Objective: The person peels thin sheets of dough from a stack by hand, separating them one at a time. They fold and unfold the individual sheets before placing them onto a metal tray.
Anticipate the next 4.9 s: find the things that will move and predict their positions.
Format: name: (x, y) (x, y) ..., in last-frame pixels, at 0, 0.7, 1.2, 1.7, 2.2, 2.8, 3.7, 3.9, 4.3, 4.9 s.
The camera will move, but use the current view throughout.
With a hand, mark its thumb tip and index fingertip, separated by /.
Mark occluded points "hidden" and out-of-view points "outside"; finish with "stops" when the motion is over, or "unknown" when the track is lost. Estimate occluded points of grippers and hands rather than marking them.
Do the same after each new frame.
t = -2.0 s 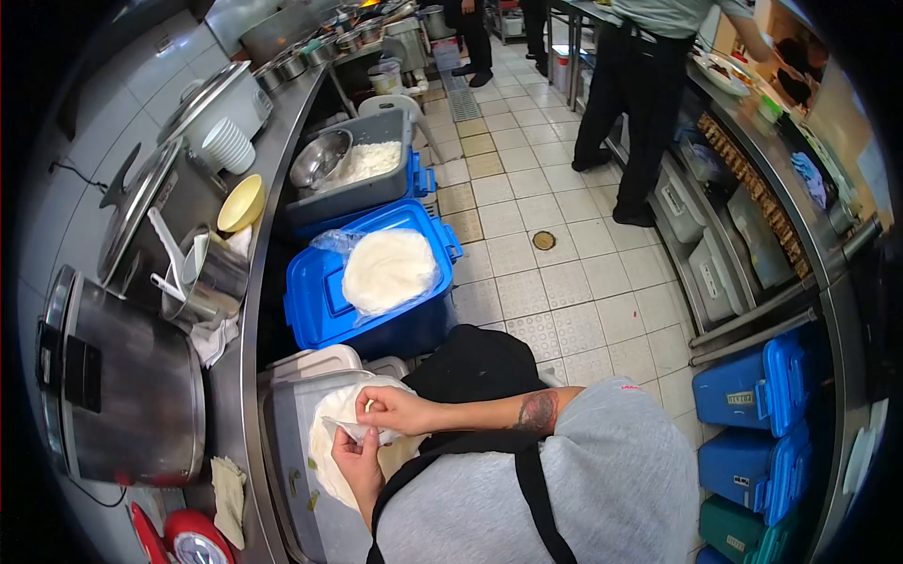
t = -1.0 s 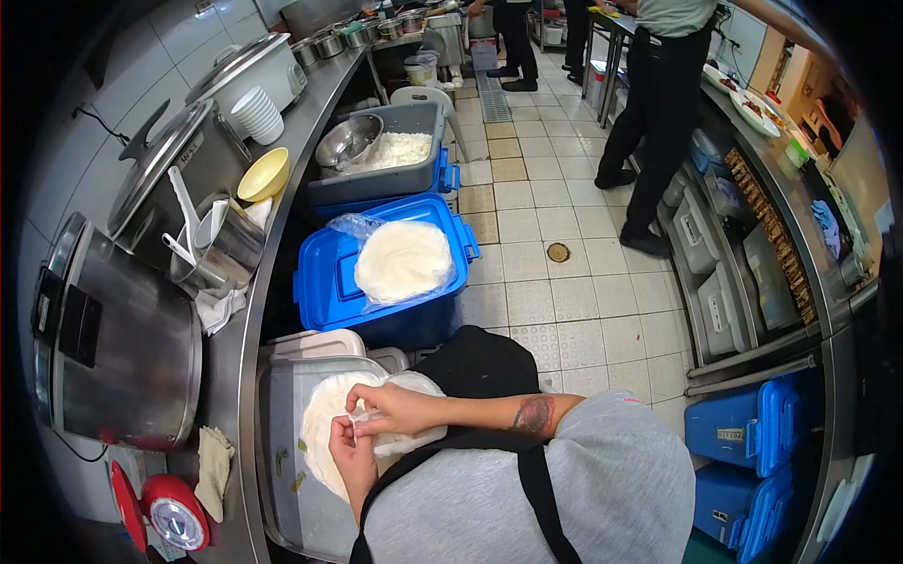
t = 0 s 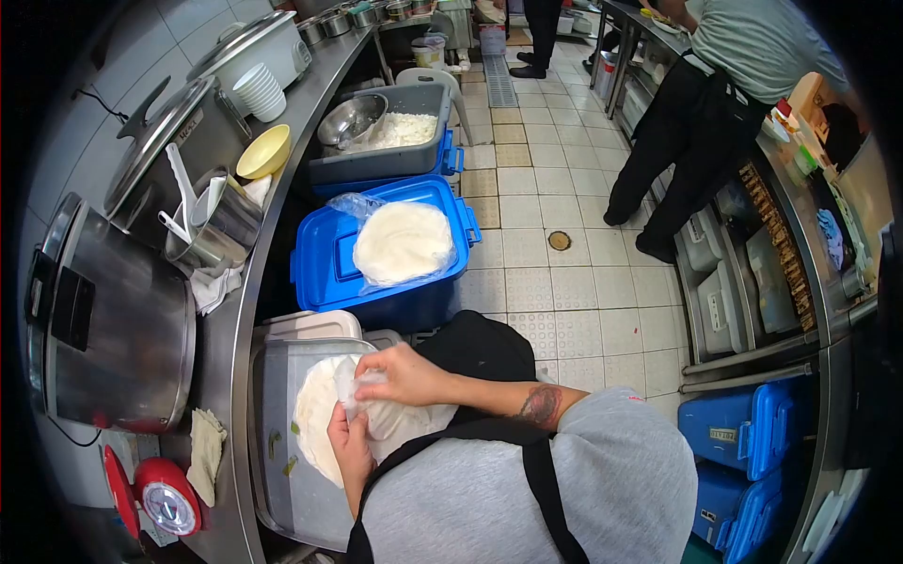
thin translucent dough sheet: (387, 409) (385, 410) (381, 404) (381, 409) (378, 409) (376, 400) (388, 381) (378, 393) (384, 392) (386, 408)
left hand: (364, 412)/(359, 393) (374, 404)/(371, 401) (344, 408)/(339, 413) (352, 398)/(360, 394) (352, 407)/(357, 419) (376, 400)/(371, 396) (384, 403)/(378, 400) (372, 399)/(370, 394) (359, 402)/(363, 408) (373, 401)/(366, 393)
right hand: (360, 394)/(367, 380) (360, 393)/(362, 378) (378, 344)/(394, 343) (370, 384)/(367, 372) (374, 384)/(382, 377) (382, 389)/(386, 384) (388, 355)/(397, 351) (382, 373)/(384, 366) (384, 355)/(395, 355) (370, 390)/(372, 386)

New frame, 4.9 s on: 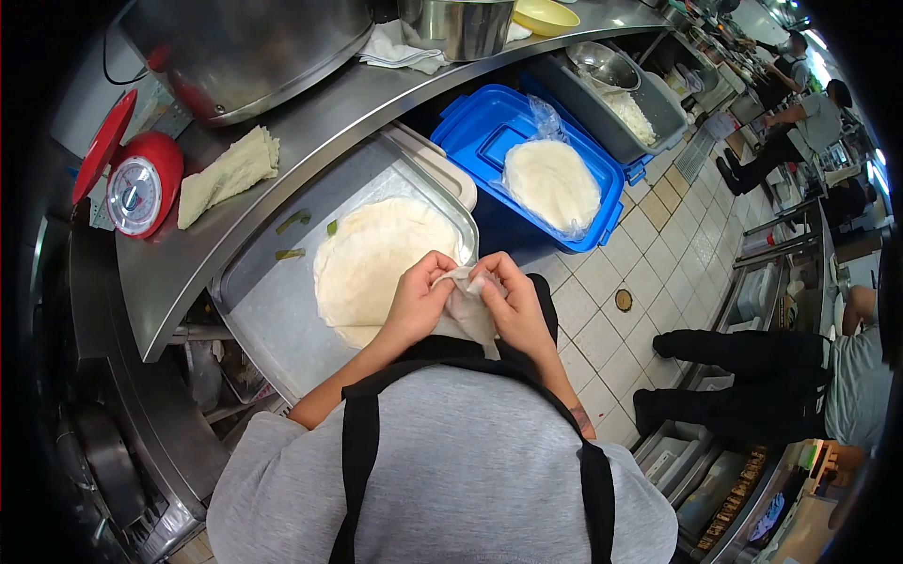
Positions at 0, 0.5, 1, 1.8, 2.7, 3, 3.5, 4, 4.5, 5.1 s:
thin translucent dough sheet: (467, 303) (461, 308) (464, 303) (463, 308) (470, 293) (458, 306) (462, 285) (462, 281) (453, 288) (447, 292)
left hand: (455, 284)/(456, 271) (448, 278)/(445, 280) (455, 288)/(445, 283) (461, 281)/(463, 276) (448, 266)/(448, 262) (457, 284)/(461, 285) (436, 271)/(435, 253) (407, 247)/(404, 233) (379, 240)/(376, 222) (375, 239)/(374, 222)
right hand: (480, 278)/(482, 276) (472, 288)/(483, 277) (484, 276)/(491, 282) (468, 293)/(473, 271) (502, 276)/(504, 270) (469, 322)/(475, 284) (504, 269)/(508, 278) (550, 262)/(554, 274) (584, 257)/(580, 263) (622, 260)/(618, 270)

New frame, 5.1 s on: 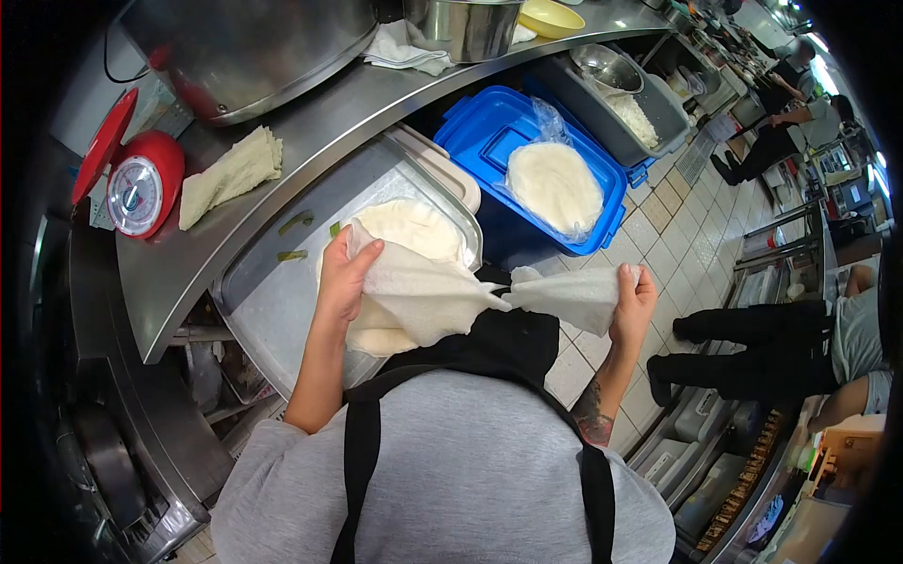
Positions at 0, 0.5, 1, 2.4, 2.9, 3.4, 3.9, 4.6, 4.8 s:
thin translucent dough sheet: (451, 296) (603, 310) (580, 299) (402, 278) (397, 283) (400, 283) (402, 281) (406, 281) (410, 277)
left hand: (379, 243)/(378, 225) (410, 246)/(418, 227) (367, 254)/(366, 240) (342, 269)/(357, 263) (352, 267)/(358, 264) (352, 261)/(354, 265) (351, 264)/(345, 257) (362, 249)/(375, 245) (377, 249)/(392, 244)
right hand: (626, 265)/(621, 275) (637, 273)/(631, 274) (610, 271)/(605, 275) (436, 240)/(423, 240) (434, 263)/(437, 256) (453, 253)/(458, 249) (453, 254)/(458, 249) (446, 262)/(455, 245) (447, 265)/(455, 246)

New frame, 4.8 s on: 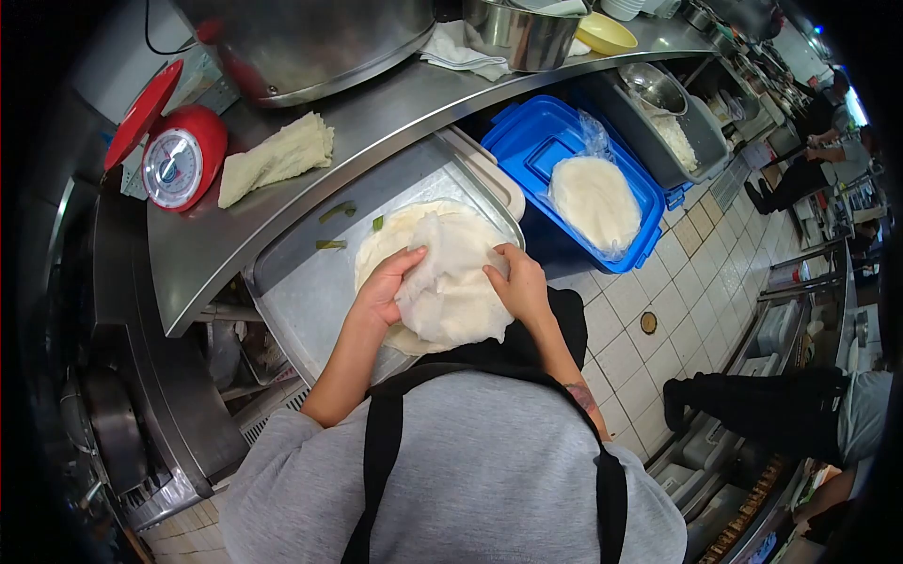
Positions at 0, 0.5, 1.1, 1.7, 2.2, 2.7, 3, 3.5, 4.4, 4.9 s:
thin translucent dough sheet: (451, 279) (474, 286) (470, 335) (455, 323) (449, 319) (454, 316) (455, 309) (460, 311) (470, 285) (465, 294)
left hand: (423, 249)/(437, 244) (439, 323)/(469, 321) (426, 355)/(470, 362) (426, 304)/(454, 297) (421, 297)/(443, 292) (422, 292)/(442, 288) (418, 281)/(438, 279) (427, 287)/(445, 285) (421, 261)/(432, 245) (438, 271)/(449, 259)
right hand: (488, 271)/(498, 253) (480, 319)/(495, 232) (478, 358)/(448, 288) (473, 329)/(474, 302) (469, 341)/(462, 309) (471, 347)/(459, 308) (482, 337)/(466, 298) (479, 323)/(469, 275) (523, 276)/(537, 230) (498, 291)/(492, 271)

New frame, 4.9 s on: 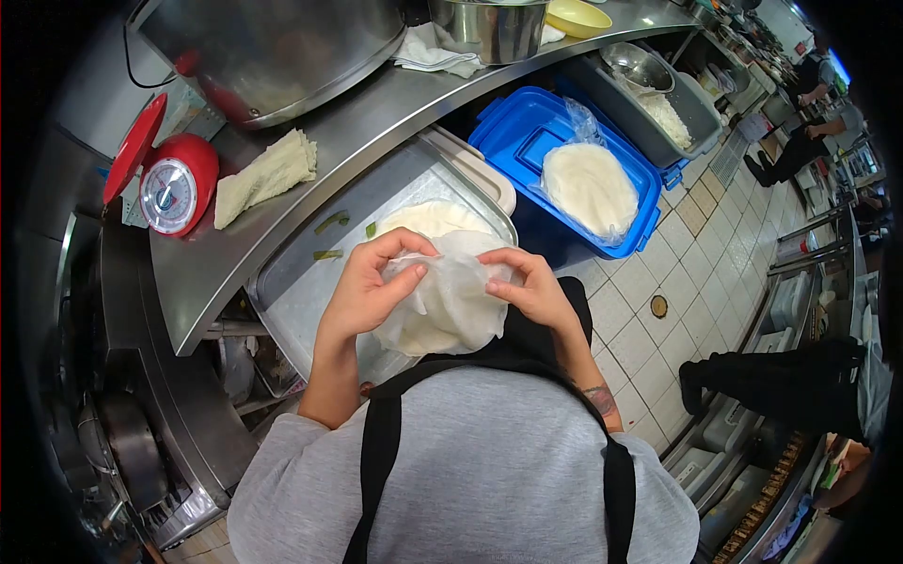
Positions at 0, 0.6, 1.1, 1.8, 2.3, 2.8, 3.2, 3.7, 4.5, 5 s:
thin translucent dough sheet: (451, 290) (455, 295) (454, 293) (455, 293) (465, 272) (460, 258) (468, 263) (500, 238) (587, 185) (591, 186)
left hand: (420, 270)/(430, 258) (420, 271)/(427, 264) (415, 271)/(422, 260) (417, 279)/(421, 249) (421, 231)/(415, 206) (401, 200)/(409, 205) (402, 208)/(436, 215) (448, 214)/(462, 196) (554, 161)/(554, 142) (387, 239)/(377, 213)
right hand: (486, 286)/(480, 265) (502, 270)/(509, 272) (503, 270)/(511, 266) (508, 265)/(504, 254) (532, 226)/(529, 222) (530, 222)/(522, 220) (534, 243)/(531, 242) (578, 222)/(571, 216) (636, 203)/(637, 192) (616, 233)/(631, 220)

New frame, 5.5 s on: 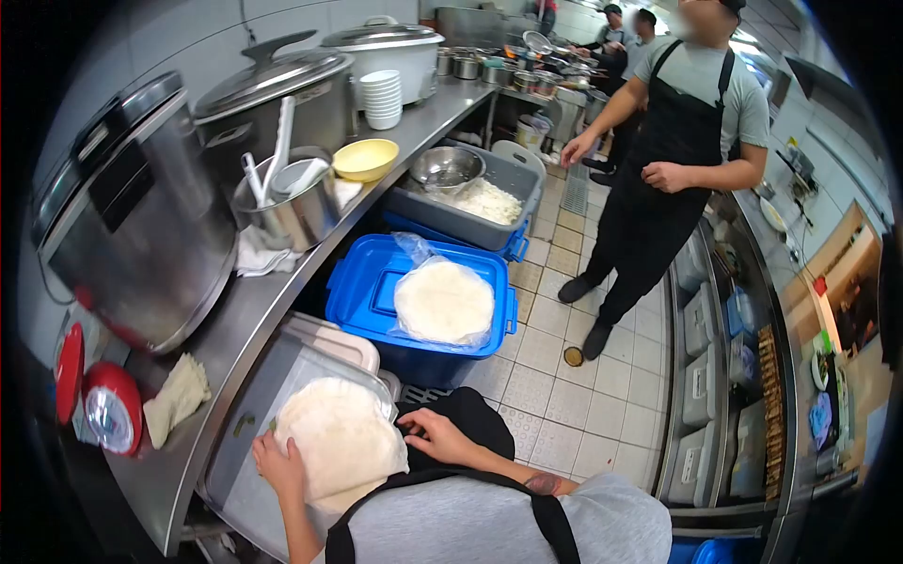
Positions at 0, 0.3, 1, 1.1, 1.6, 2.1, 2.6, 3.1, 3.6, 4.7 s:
thin translucent dough sheet: (340, 434) (335, 441) (332, 447) (332, 448) (340, 444) (342, 448) (341, 443) (324, 453) (316, 448) (303, 499)
left hand: (289, 444)/(270, 432) (279, 459)/(272, 457) (270, 449)/(268, 451) (282, 455)/(274, 452) (290, 474)/(279, 458) (290, 476)/(290, 471) (319, 482)/(325, 482) (307, 480)/(320, 478) (296, 471)/(312, 475) (273, 524)/(288, 517)
right hand: (409, 439)/(403, 424) (396, 456)/(390, 434) (385, 458)/(377, 451) (378, 447)/(375, 443) (410, 439)/(390, 437) (427, 435)/(411, 435) (421, 434)/(401, 433) (355, 500)/(321, 456) (328, 499)/(301, 459) (307, 540)/(292, 506)

